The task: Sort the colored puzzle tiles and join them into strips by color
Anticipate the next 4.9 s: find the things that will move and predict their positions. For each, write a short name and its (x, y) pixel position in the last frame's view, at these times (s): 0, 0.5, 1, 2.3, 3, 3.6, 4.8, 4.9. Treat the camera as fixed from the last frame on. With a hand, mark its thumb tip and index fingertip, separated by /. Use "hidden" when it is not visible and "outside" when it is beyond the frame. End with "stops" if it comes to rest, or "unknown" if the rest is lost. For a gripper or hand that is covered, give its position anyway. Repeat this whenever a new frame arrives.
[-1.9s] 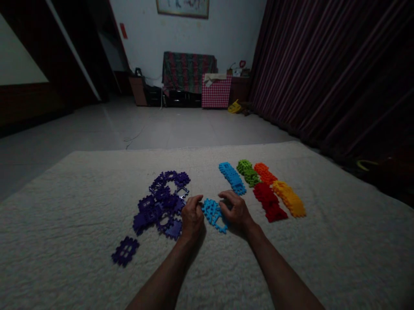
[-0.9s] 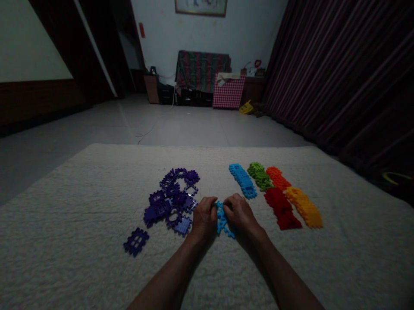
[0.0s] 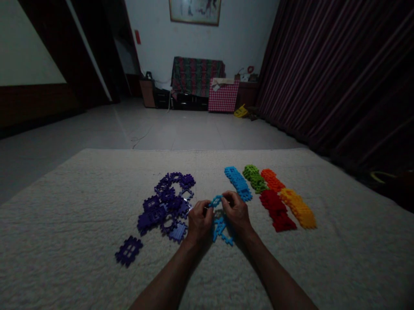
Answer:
light blue square tile: (217, 201) (212, 205) (213, 208) (246, 197) stops
light blue tile with arched opening: (226, 236) (226, 236) (226, 236) (226, 236) (226, 236) (226, 229) (226, 220) (226, 218)
left hand: (210, 208)/(213, 204) (206, 204)/(208, 197) (206, 204)/(206, 195) (210, 207)/(211, 200) stops
right hand: (223, 198)/(223, 197) (215, 213)/(212, 199) (213, 220)/(209, 197) (241, 198)/(251, 187) (241, 199)/(244, 189) (222, 235)/(220, 213) (222, 222)/(223, 211) (224, 221)/(223, 209)

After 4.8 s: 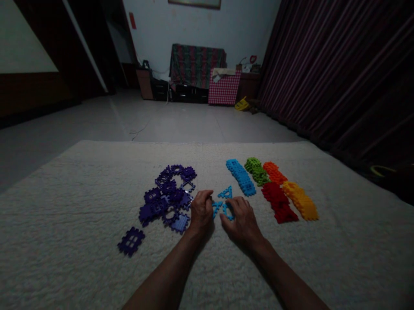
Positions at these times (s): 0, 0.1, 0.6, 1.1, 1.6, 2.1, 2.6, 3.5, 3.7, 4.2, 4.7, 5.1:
light blue tile with arched opening: (228, 212) (229, 210) (236, 205) (251, 193) (251, 193) (251, 193) (251, 193) (251, 193) (251, 193) (251, 193) hidden hidden
light blue triangular tile: (226, 194) (226, 194) (226, 194) (226, 194) (226, 194) (222, 197) (226, 198) (226, 196) (226, 196) (228, 195) (246, 193) (252, 196)
left hand: (208, 198)/(214, 193) (208, 198)/(214, 193) (209, 198)/(215, 193) (210, 198)/(214, 194) (209, 198)/(214, 194) (208, 198)/(214, 193) (212, 199)/(216, 194) (221, 203)/(226, 200) (221, 204)/(226, 201) (223, 205)/(227, 202) (217, 201)/(221, 199) (218, 201)/(221, 200)
right hand: (224, 213)/(225, 203) (226, 213)/(225, 201) (233, 207)/(235, 193) (245, 193)/(252, 183) (246, 194)/(250, 183) (231, 205)/(222, 193) (233, 203)/(224, 193) (224, 201)/(225, 190) (224, 200)/(225, 190) (226, 199)/(226, 189) (240, 195)/(245, 185) (246, 197)/(253, 187)

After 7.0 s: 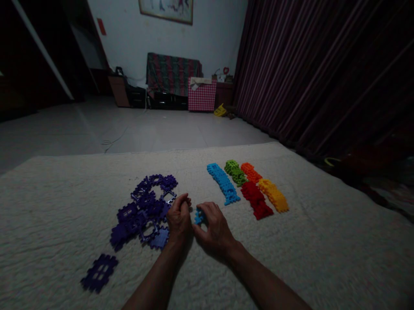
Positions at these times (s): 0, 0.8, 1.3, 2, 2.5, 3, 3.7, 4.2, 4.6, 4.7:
light blue triangular tile: (199, 217) (209, 205) (232, 203) (231, 202) (235, 202) (235, 202) (235, 202) (235, 202) hidden hidden
pile of purple tiles: (146, 211) (146, 211) (146, 211) (146, 211) (146, 211) (146, 211) (150, 209) (161, 199) (167, 200) (168, 199)
left hand: (186, 201)/(188, 195) (203, 209)/(204, 213) (202, 209)/(205, 210) (201, 209)/(205, 209) (199, 208)/(203, 207) (130, 224)/(138, 212) (133, 216)/(132, 207) (164, 205)/(163, 198) (143, 181)/(145, 177) (146, 177)/(144, 174)
right hand: (197, 224)/(196, 208) (205, 216)/(205, 199) (227, 205)/(233, 191) (229, 204)/(233, 191) (217, 211)/(212, 210) (217, 211)/(211, 210) (154, 244)/(163, 214) (175, 226)/(176, 206) (176, 223)/(180, 203) (177, 222)/(181, 202)

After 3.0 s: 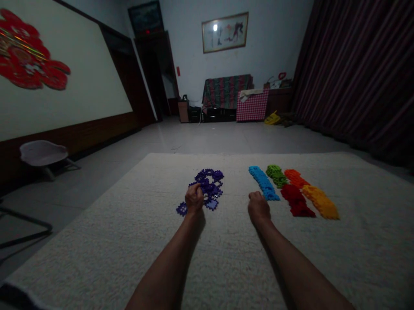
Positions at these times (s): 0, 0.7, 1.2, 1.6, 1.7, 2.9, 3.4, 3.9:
pile of purple tiles: (208, 187) (207, 186) (214, 181) (217, 184) stops
left hand: (198, 189)/(202, 185) (198, 188)/(196, 184) (215, 187)/(214, 183) (203, 170)/(204, 169) (204, 169)/(202, 167) (211, 170)/(214, 169) unknown
right hand: (254, 200)/(249, 199) (208, 206)/(215, 191) (222, 200)/(223, 188) (222, 199)/(226, 187) stops

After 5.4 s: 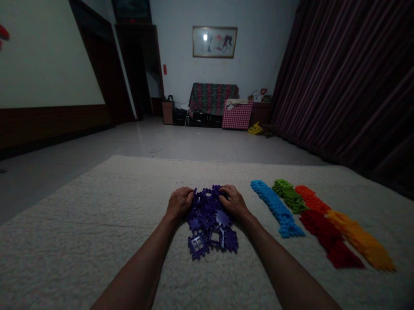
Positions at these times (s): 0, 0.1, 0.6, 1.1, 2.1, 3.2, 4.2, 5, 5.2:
purple square tile: hidden hidden (220, 190) (219, 191) (230, 185) (238, 187) stops
right hand: (222, 195)/(218, 191) (222, 196)/(218, 191) (218, 194)/(219, 184) (214, 195)/(216, 190) (236, 184)/(231, 188) (235, 189)/(241, 187) (223, 192)/(226, 190) (219, 196)/(219, 196) (221, 193)/(221, 195)

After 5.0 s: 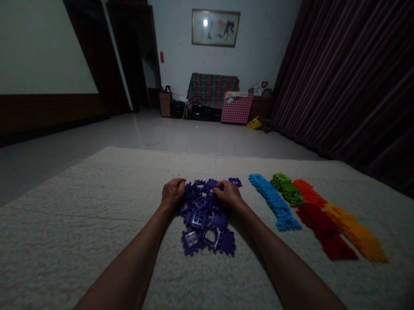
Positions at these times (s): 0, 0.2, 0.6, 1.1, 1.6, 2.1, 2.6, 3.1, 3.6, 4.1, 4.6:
purple square tile: hidden hidden (219, 187) (216, 187) (219, 180) (235, 179) stops
right hand: (216, 190)/(216, 190) (219, 186)/(218, 188) (221, 186)/(219, 186) (213, 188)/(217, 186) (217, 184)/(222, 180) (232, 181)/(237, 179) (229, 183)/(238, 178) (231, 183)/(238, 179) (226, 181)/(226, 174) (213, 191)/(212, 182) (211, 192)/(211, 182)

